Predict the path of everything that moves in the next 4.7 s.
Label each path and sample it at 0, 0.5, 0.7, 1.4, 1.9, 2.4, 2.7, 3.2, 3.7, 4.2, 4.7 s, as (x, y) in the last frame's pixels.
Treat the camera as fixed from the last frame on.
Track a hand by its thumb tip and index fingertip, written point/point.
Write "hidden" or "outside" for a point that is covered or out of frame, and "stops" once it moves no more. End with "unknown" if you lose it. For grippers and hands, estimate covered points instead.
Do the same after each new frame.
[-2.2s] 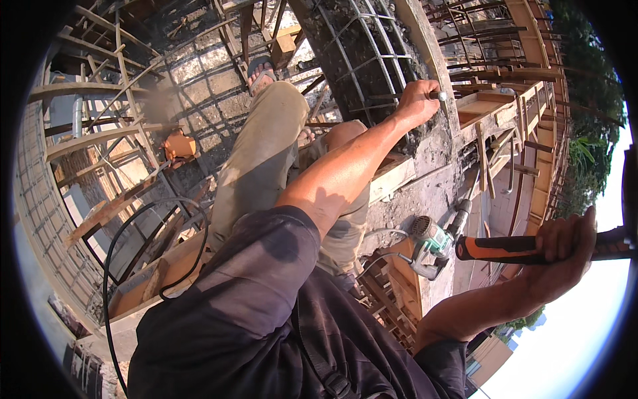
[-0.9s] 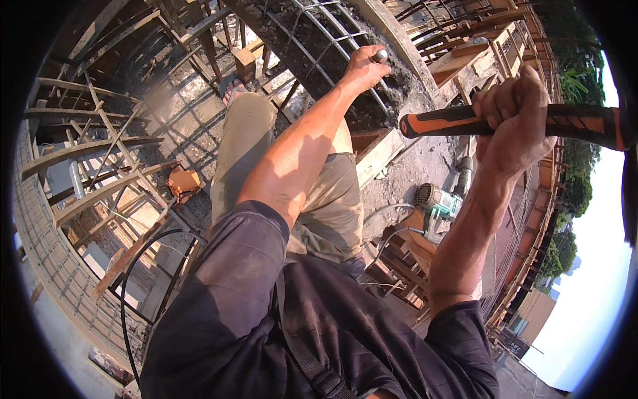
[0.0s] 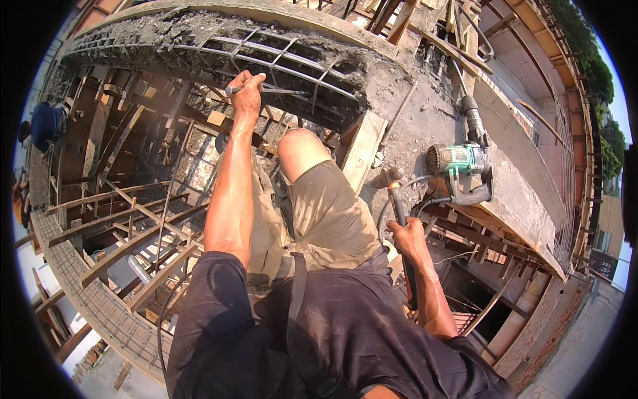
ball-peen hammer with black and orange handle: (401, 217) (395, 220) (393, 221) (426, 57) outside outside (353, 104) (370, 58) outside (419, 84) (349, 95)
steel chisel rod: (265, 91) (278, 71) (287, 71) (309, 61) (307, 61) (308, 63) (315, 72) (314, 61) (310, 60) (309, 63) (302, 70)
left hand: (261, 73)/(249, 89) (282, 46)/(278, 72) (309, 55)/(298, 76) (332, 62)/(316, 68) (331, 62)/(314, 65) (329, 64)/(311, 67) (330, 65)/(328, 64) (330, 65)/(317, 67) (332, 65)/(318, 61) (327, 73)/(319, 65) (307, 88)/(303, 63)
right hand: (392, 224)/(396, 233) (385, 222)/(391, 233) (381, 226)/(388, 230) (378, 54)/(384, 92) outside/(372, 7) unknown

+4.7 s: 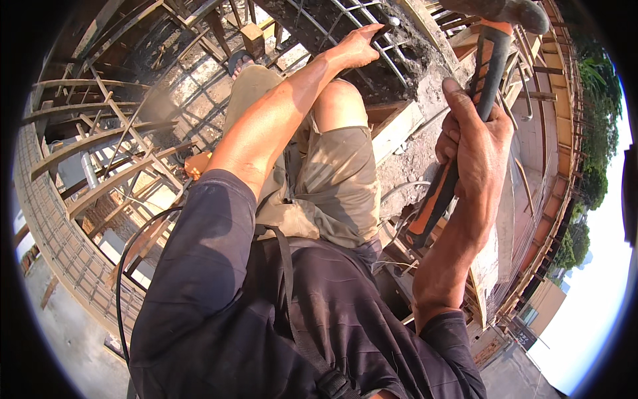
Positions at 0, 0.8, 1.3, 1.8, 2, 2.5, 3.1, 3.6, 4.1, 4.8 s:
ball-peen hammer with black and orange handle: (482, 98) (534, 102) (404, 222) (385, 214) (390, 214) (392, 211) (394, 210) (499, 88) (432, 42) (497, 63)
steel chisel rod: (379, 33) (379, 27) (360, 21) (354, 33) (355, 25) (359, 35) (382, 72) (271, 15) (259, 59) (250, 51)
left hand: (374, 50)/(383, 27) (403, 37)/(389, 39) (381, 17)/(361, 31) (379, 21)/(360, 37) (379, 18)/(361, 35) (382, 23)/(359, 38) (397, 40)/(373, 54) outside/(205, 15) (207, 38)/(224, 60) (252, 27)/(256, 54)
right hand: (457, 86)/(465, 115) (497, 83)/(498, 110) (392, 227)/(391, 239) (378, 217)/(376, 222) (380, 217)/(379, 226) (378, 212)/(382, 219) (383, 211)/(383, 218) (478, 87)/(471, 95) (419, 42)/(423, 55) (482, 48)/(481, 59)

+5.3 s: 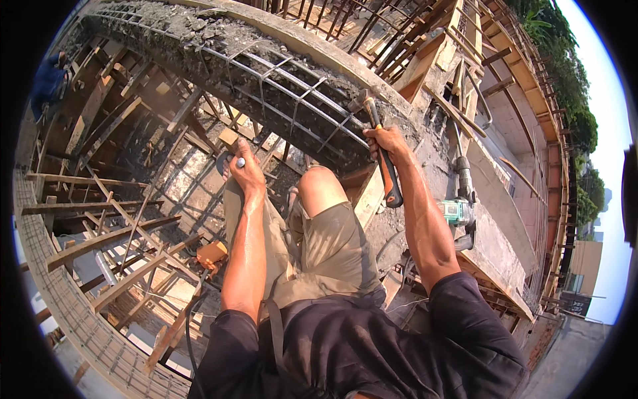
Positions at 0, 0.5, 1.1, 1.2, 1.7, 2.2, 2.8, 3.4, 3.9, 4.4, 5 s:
ball-peen hammer with black and orange handle: (381, 138) (402, 240) (400, 244) (400, 244) (406, 242) (480, 171) (524, 138) (509, 137) (511, 163) (487, 137) (480, 138)
steel chisel rod: (242, 163) (260, 162) (306, 116) (314, 116) (340, 118) (355, 110) (356, 111) (350, 109) (353, 111) (344, 109) (341, 109)
left hand: (240, 141)/(248, 165) (223, 131)/(240, 148) (288, 83)/(289, 110) (303, 83)/(301, 110) (356, 105)/(342, 124) (381, 107)/(364, 116) (379, 108)/(359, 117) (379, 111)/(367, 116) (374, 108)/(364, 113) (370, 107)/(358, 116) (369, 107)/(362, 109)
right hand: (368, 134)/(372, 140) (391, 244)/(396, 252) (388, 247)/(391, 255) (388, 247)/(391, 255) (394, 248)/(398, 254) (436, 174)/(437, 181) (484, 103)/(475, 134) (477, 103)/(473, 138) (525, 86)/(511, 112) (453, 133)/(455, 158) (455, 118)/(456, 145)

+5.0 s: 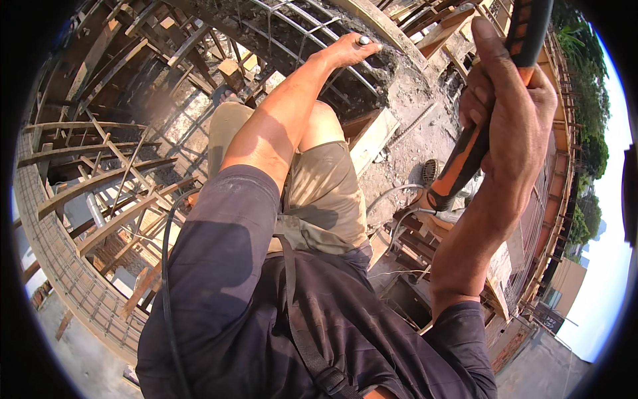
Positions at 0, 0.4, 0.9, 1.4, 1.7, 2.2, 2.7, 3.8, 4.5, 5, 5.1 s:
ball-peen hammer with black and orange handle: (513, 80) (397, 105) (499, 77) (581, 74) (386, 105) (549, 70) (592, 90) (390, 111) (385, 211) (380, 219) (379, 217)
steel chisel rod: (355, 47) (353, 50) (362, 48) (358, 44) (350, 50) (347, 56) (347, 56) (347, 56) (339, 40) (324, 65) (325, 57)
left hand: (386, 51)/(379, 54) (380, 47)/(374, 43) (387, 49)/(374, 57) (384, 46)/(370, 55) (382, 47)/(372, 49) (318, 60)/(313, 41) (280, 89)/(277, 81) (271, 91)/(269, 87) (357, 33)/(346, 49) (339, 51)/(329, 71) (341, 44)/(331, 63)
right hand: (487, 49)/(484, 83) (379, 111)/(388, 129) (440, 81)/(441, 91) (577, 32)/(566, 42) (373, 114)/(381, 130) (469, 36)/(462, 57) unknown

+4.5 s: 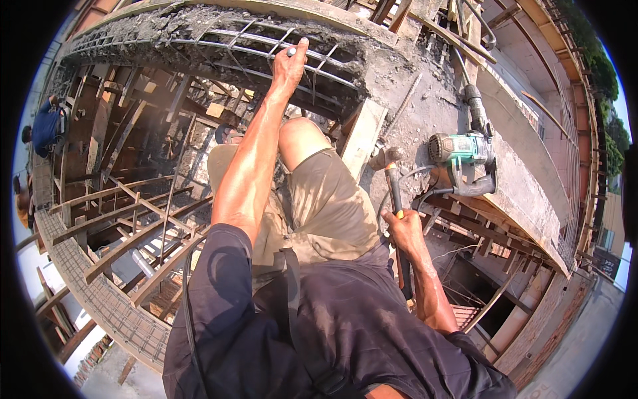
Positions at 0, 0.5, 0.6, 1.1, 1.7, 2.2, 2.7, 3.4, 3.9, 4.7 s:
ball-peen hammer with black and orange handle: (397, 202) (397, 211) (396, 210) (394, 208) (395, 209) (397, 207) (400, 205) (395, 205) (393, 203) (456, 144)
steel chisel rod: (292, 56) (289, 84) (286, 77) (255, 66) (246, 59) (245, 97) (269, 97) (273, 93) (238, 80) (293, 66)
left hand: (307, 42)/(305, 60) (298, 66)/(298, 87) (295, 59)/(296, 79) (251, 44)/(259, 62) (225, 35)/(243, 51) (195, 85)/(219, 102) (249, 77)/(261, 98) (263, 70)/(274, 93) (199, 47)/(220, 80) (323, 39)/(314, 59)
right hand: (385, 215)/(393, 230) (385, 219)/(392, 232) (384, 218)/(390, 231) (383, 216)/(389, 230) (384, 216)/(389, 229) (385, 217)/(391, 229) (386, 216)/(392, 229) (384, 215)/(390, 228) (383, 205)/(387, 211) (433, 142)/(431, 169)

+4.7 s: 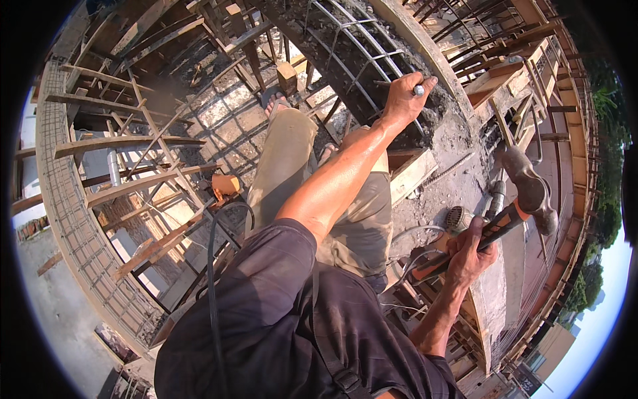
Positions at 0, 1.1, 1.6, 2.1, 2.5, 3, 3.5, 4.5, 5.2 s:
ball-peen hammer with black and orange handle: (495, 227) (493, 164) (447, 167) (445, 159) (605, 224) (613, 217) (436, 191) (398, 243) (396, 242)
steel chisel rod: (401, 87) (401, 89) (396, 83) (397, 86) (398, 84) (396, 84) (371, 107) (365, 55) (366, 50)
left hand: (436, 83)/(416, 91) (440, 89)/(419, 95) (437, 87)/(420, 92) (432, 89)/(420, 92) (432, 85)/(422, 87) (428, 86)/(421, 86) (394, 100)/(376, 106) (381, 45)/(370, 61) (371, 23)/(375, 49)
right hand: (481, 217)/(468, 235) (468, 147)/(469, 183) (425, 163)/(430, 182) (425, 157)/(433, 173) (622, 174)/(598, 210) (604, 158)/(583, 207) (419, 195)/(422, 208) (389, 246)/(387, 256) (387, 245)/(385, 255)

